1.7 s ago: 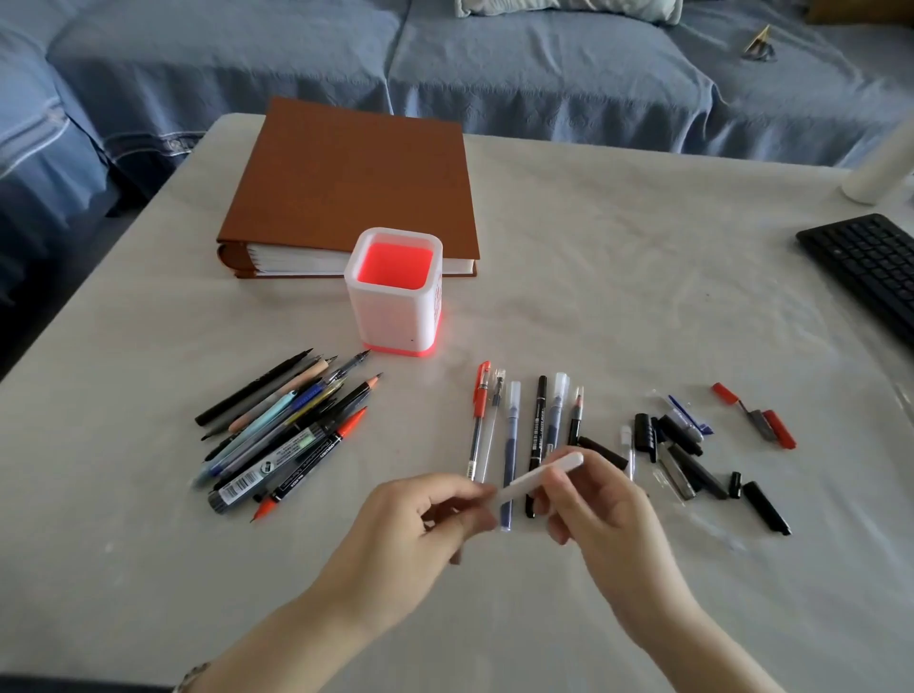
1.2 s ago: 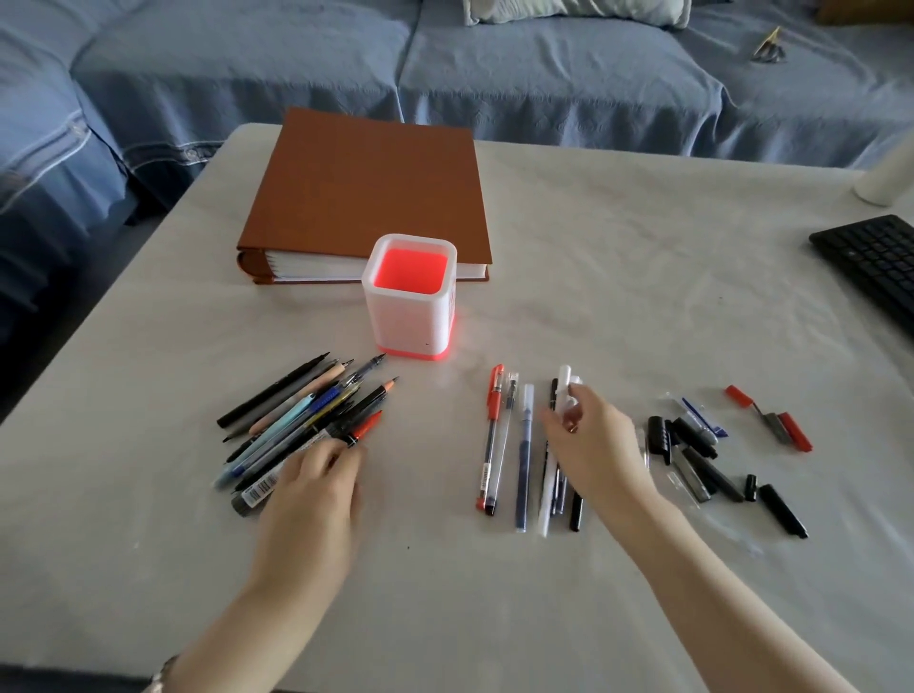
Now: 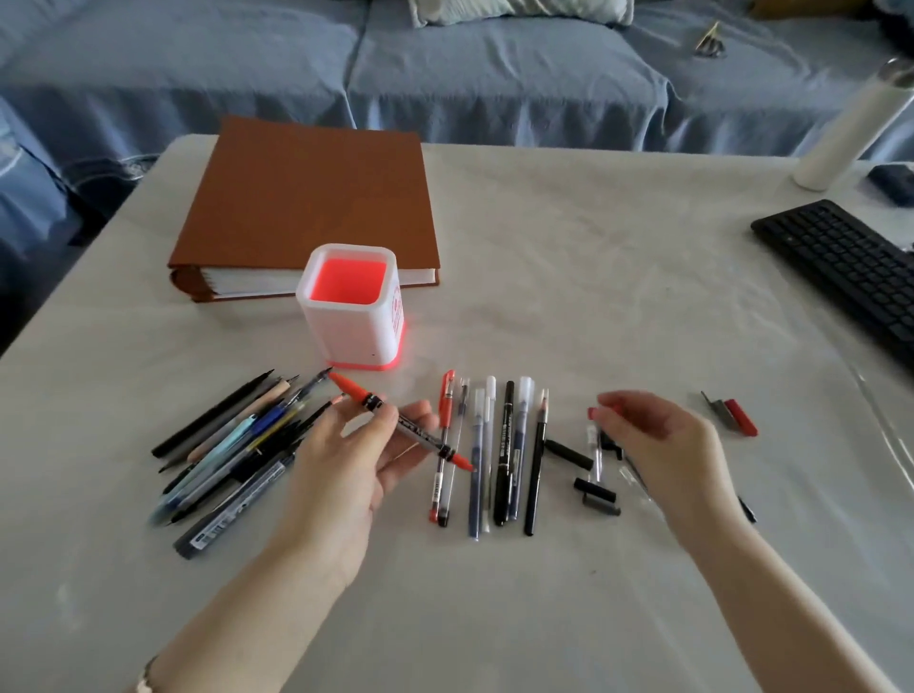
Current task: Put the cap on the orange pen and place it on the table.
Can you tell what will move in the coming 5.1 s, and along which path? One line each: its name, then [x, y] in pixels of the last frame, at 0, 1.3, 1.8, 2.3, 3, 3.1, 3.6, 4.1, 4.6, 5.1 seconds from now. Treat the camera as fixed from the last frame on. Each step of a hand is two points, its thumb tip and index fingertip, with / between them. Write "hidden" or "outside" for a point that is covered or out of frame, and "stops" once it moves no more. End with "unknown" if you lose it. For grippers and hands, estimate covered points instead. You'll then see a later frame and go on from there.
orange and black twin-tip pen: [401, 421] [428, 470] [474, 436] [476, 422] [440, 482] [429, 492] [421, 519] [439, 524] [470, 511] [494, 486]
small orange cap: [594, 414] [510, 497] [540, 473] hidden hidden hidden hidden hidden hidden [443, 535]
large orange cap: [741, 417] [741, 417] [741, 417] [739, 409] [559, 432] [545, 439] [510, 488] [503, 510] [532, 498] [541, 437]
thin gray pen: hidden [312, 541] [312, 541] [312, 541] [312, 541] [312, 541] [312, 541] [312, 541] [312, 541] [353, 489]
left hand: [393, 404]/[395, 400] [429, 455]/[438, 456] [474, 420]/[485, 423] [487, 414]/[492, 436] [449, 491]/[453, 478] [444, 501]/[450, 489] [454, 539]/[458, 511] [474, 533]/[483, 518] [484, 518]/[497, 523] [371, 484]/[355, 444]
right hand: [593, 408]/[593, 399] [507, 497]/[505, 504] [531, 473]/[530, 487] [758, 428]/[738, 392] [550, 429]/[532, 428] [538, 432]/[521, 432] [506, 471]/[484, 474] [502, 508]/[473, 496] [515, 487]/[499, 493] [534, 425]/[513, 442]

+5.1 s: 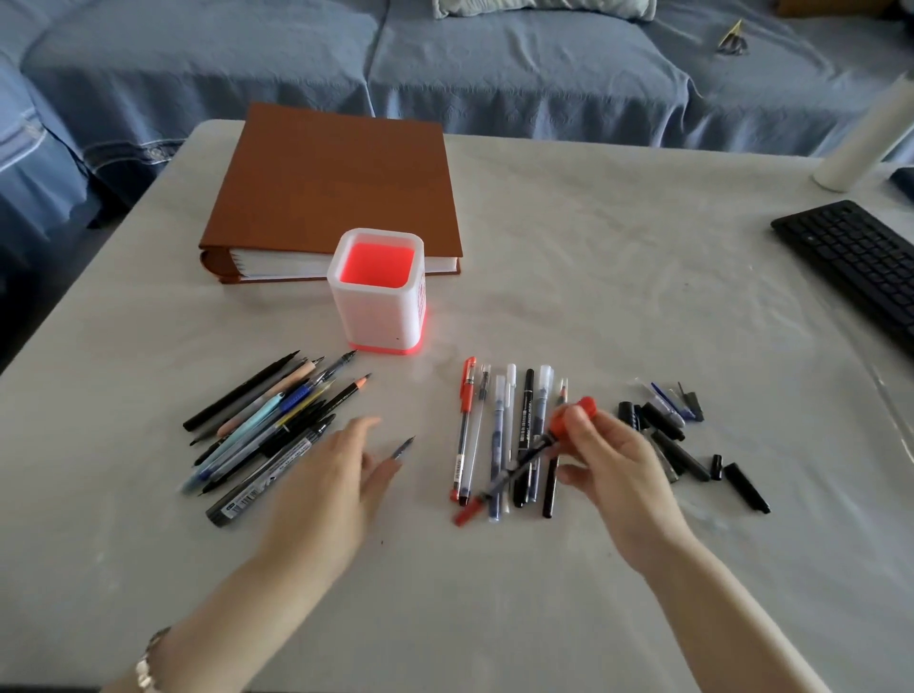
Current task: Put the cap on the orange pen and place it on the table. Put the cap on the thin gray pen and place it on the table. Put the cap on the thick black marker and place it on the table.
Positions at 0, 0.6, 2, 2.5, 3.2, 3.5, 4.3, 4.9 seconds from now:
orange and black twin-tip pen: [520, 466] [514, 439] stops
small orange cap: [468, 512] [494, 490] [512, 494] stops
large orange cap: [571, 417] [530, 390] [522, 387] stops
thin gray pen: [383, 464] [393, 466] [483, 477] [489, 481] [482, 464] [523, 493] [529, 455] [529, 455]
clear pen cap: hidden hidden [583, 428] [558, 439] [530, 427] [509, 411] [539, 387] [539, 387]
thick black marker: [266, 474] [266, 474] [266, 474] [266, 474] [266, 474] [258, 474] [402, 466] [451, 462]
thick black marker cap: [627, 416] [627, 416] [627, 416] [627, 416] [627, 416] [627, 416] [627, 414] [590, 402]
left hand: [398, 461]/[383, 422] [411, 448]/[407, 455] [478, 488]/[485, 487] [486, 495]/[494, 497] [473, 471]/[480, 487] [328, 470]/[330, 457] [420, 470]/[416, 453] [468, 474]/[486, 447]
right hand: [560, 408]/[540, 423] [536, 408]/[549, 362] [599, 424]/[600, 398] [557, 455]/[558, 432] [501, 442]/[529, 399] [503, 423]/[510, 381] [624, 403]/[626, 383] [604, 392]/[586, 377]

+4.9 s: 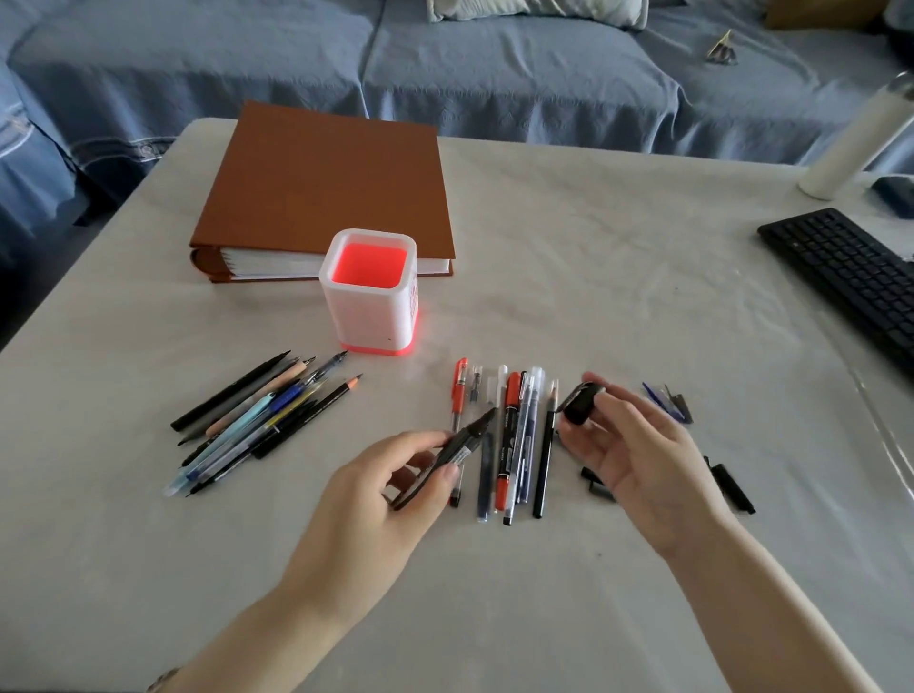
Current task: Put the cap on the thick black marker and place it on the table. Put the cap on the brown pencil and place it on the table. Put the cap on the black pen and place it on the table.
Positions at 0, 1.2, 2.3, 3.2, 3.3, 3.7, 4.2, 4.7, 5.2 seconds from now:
thick black marker: [441, 462] [468, 469] [474, 443] stops
thick black marker cap: [580, 403] [517, 442] [476, 388] stops
dark pencil with brown tip: [307, 416] [307, 416] [408, 427] [451, 460] [462, 463] [473, 478] [470, 474] [545, 478] [505, 433]
clear pencil cap: hidden hidden hidden [644, 468] [630, 450] [562, 421] [528, 430] [549, 400] [500, 381]
black twin-tip pen: hidden hidden [267, 463] [267, 463] [267, 463] [267, 463] [267, 463] [289, 436] [370, 459]
left hand: [458, 473]/[476, 447] [477, 474]/[475, 482] [398, 442]/[402, 432] [440, 470]/[450, 467] [451, 477]/[466, 472] [464, 489]/[488, 479] [477, 478]/[498, 471] [283, 489]/[289, 461] [373, 455]/[380, 433]
right hand: [593, 393]/[575, 378] [495, 445]/[498, 425] [632, 449]/[621, 440] [651, 445]/[640, 426] [647, 424]/[634, 410] [585, 395]/[579, 384] [513, 444]/[529, 402] [536, 413]/[539, 396] [595, 429]/[583, 421]

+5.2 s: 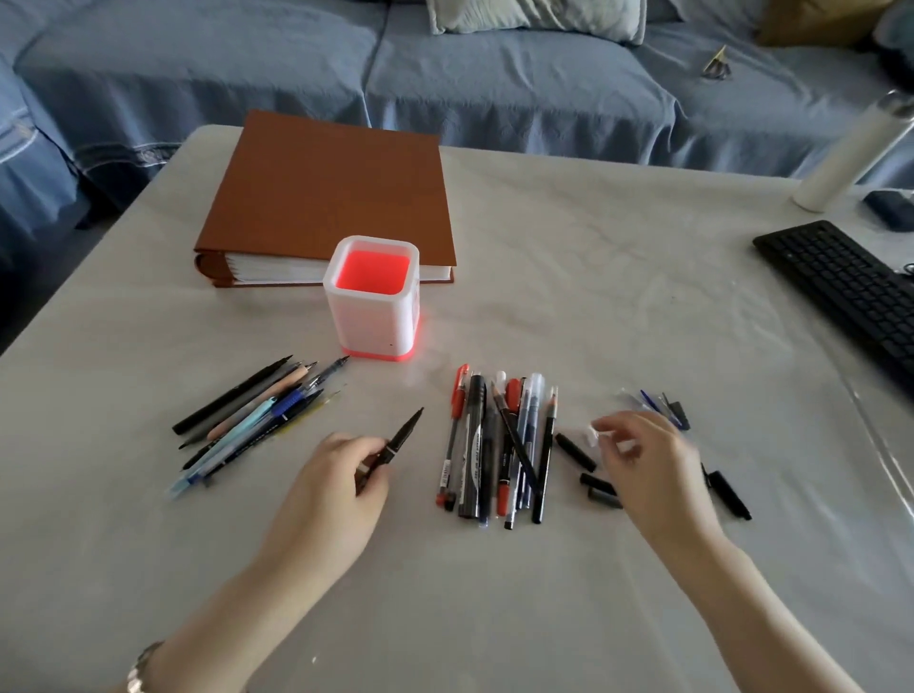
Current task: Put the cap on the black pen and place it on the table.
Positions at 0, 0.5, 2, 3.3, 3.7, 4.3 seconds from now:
black twin-tip pen: [374, 463] [411, 461] [463, 484] [465, 485] [474, 481] [482, 480]
black pen cap with clip: [576, 451] [576, 451] [549, 453] [608, 405] stops
large black pen cap: [651, 428] [651, 428] [651, 428] [644, 426] [650, 416] [600, 446]
left hand: [377, 459]/[384, 437] [424, 458]/[433, 440] [486, 489]/[506, 456] [471, 484]/[493, 465] [480, 485]/[499, 464] [494, 487]/[525, 486]
right hand: [596, 436]/[584, 427] [665, 457]/[657, 449] [548, 453]/[542, 435] [656, 430]/[645, 416] [636, 421]/[633, 383] [593, 446]/[601, 420]

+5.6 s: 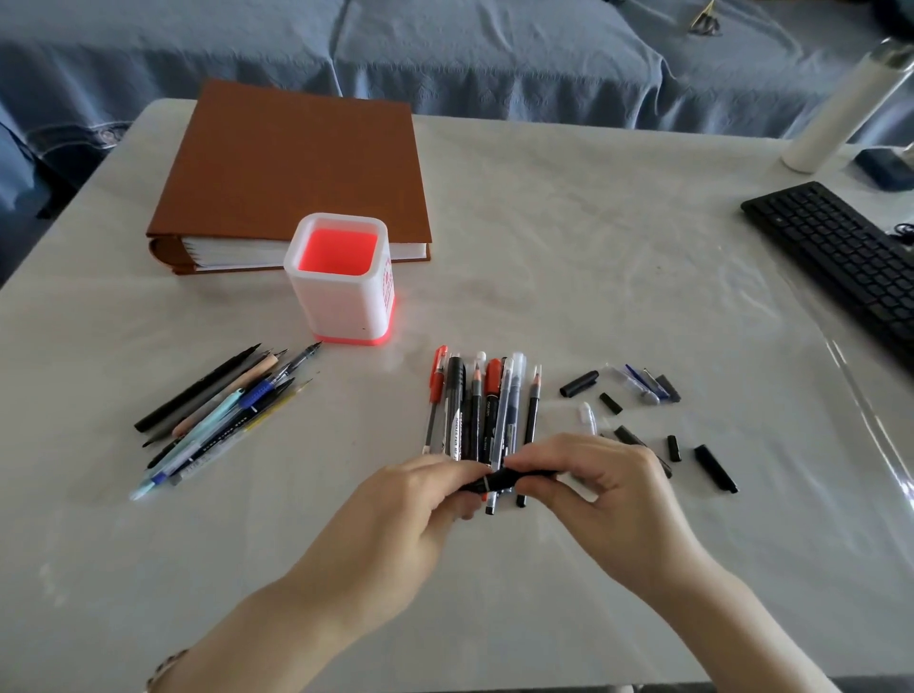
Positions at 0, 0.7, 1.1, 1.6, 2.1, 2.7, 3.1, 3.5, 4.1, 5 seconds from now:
black twin-tip pen: [471, 486] [436, 417] [413, 424] [414, 436] [415, 441] [438, 469] [414, 457] [420, 465] [421, 455] [404, 454]
large black pen cap: [523, 477] [384, 390] [349, 419] [349, 427] [348, 435] [371, 459] [358, 451] [362, 459] [356, 458] [342, 444]
small black cap: [673, 447] [674, 440] [560, 435] [538, 448] [540, 449] [535, 481] [613, 454] [610, 476] stops
small black cap: hidden hidden hidden hidden hidden hidden hidden [648, 466] [567, 444] [499, 468]
left hand: [482, 492]/[517, 465] [434, 404]/[431, 404] [404, 418]/[384, 413] [413, 437]/[389, 425] [416, 442]/[394, 428] [442, 467]/[416, 458] [414, 451]/[404, 447] [417, 457]/[400, 459] [420, 449]/[408, 450] [415, 447]/[385, 443]
right hand: [505, 482]/[495, 446] [667, 439]/[671, 417] [552, 443]/[554, 432] [525, 461]/[533, 440] [525, 463]/[532, 448] [506, 494]/[498, 481] [590, 459]/[589, 439] [636, 462]/[635, 456] [556, 455]/[563, 440] [491, 475]/[477, 491]

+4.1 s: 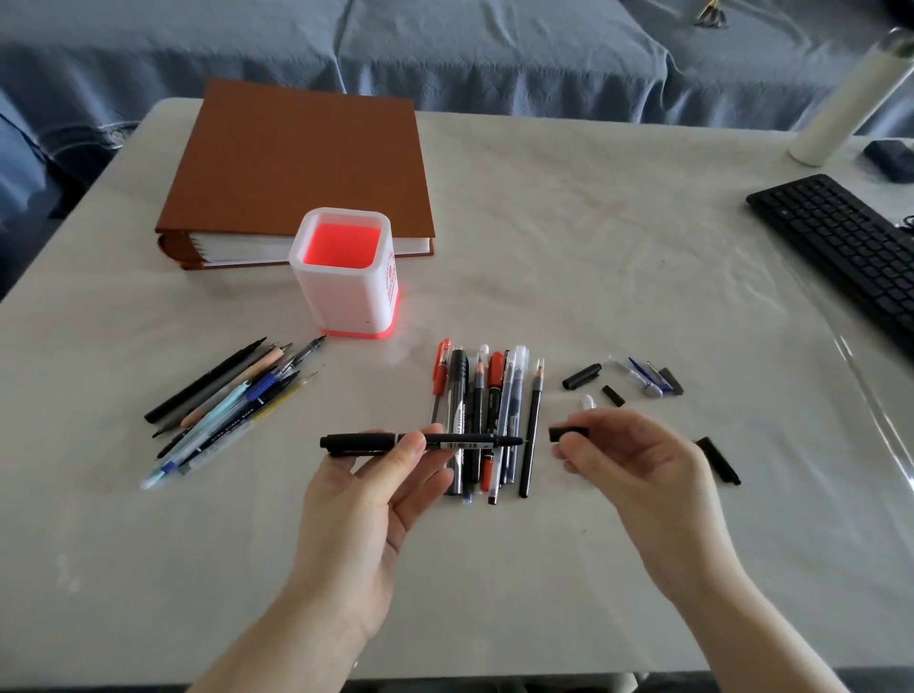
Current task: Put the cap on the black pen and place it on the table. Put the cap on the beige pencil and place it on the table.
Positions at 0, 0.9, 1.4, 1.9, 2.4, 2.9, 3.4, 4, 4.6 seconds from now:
black twin-tip pen: [421, 442] [403, 440] [410, 424] [399, 427] [394, 423] [392, 427] [405, 455] [481, 404] [484, 408]
large black pen cap: [358, 444] [340, 430] [353, 417] [335, 426] [323, 425] [321, 427] [354, 434] [478, 360] [486, 362]
small black cap: [567, 433] [499, 457] [572, 439] stops
small black cap: [613, 396] [613, 396] [608, 394] [593, 382] [526, 420] [504, 430] [483, 484] hidden hidden
beige pencil: [273, 404] [273, 404] [273, 404] [273, 404] [273, 404] [273, 404] [273, 404] [289, 417] [403, 417]
left hand: [422, 438]/[410, 438] [417, 435]/[387, 431] [418, 420]/[395, 420] [402, 418]/[383, 419] [398, 415]/[378, 414] [407, 424]/[379, 424] [423, 443]/[397, 443] [271, 460]/[273, 437] [398, 429]/[403, 428]
right hand: [556, 443]/[563, 428] [492, 464]/[477, 478] [595, 404]/[589, 400] [582, 387]/[572, 364] [514, 429]/[518, 418] [493, 440]/[484, 429] [467, 493]/[460, 488] [491, 431]/[489, 389] [609, 420]/[626, 450]

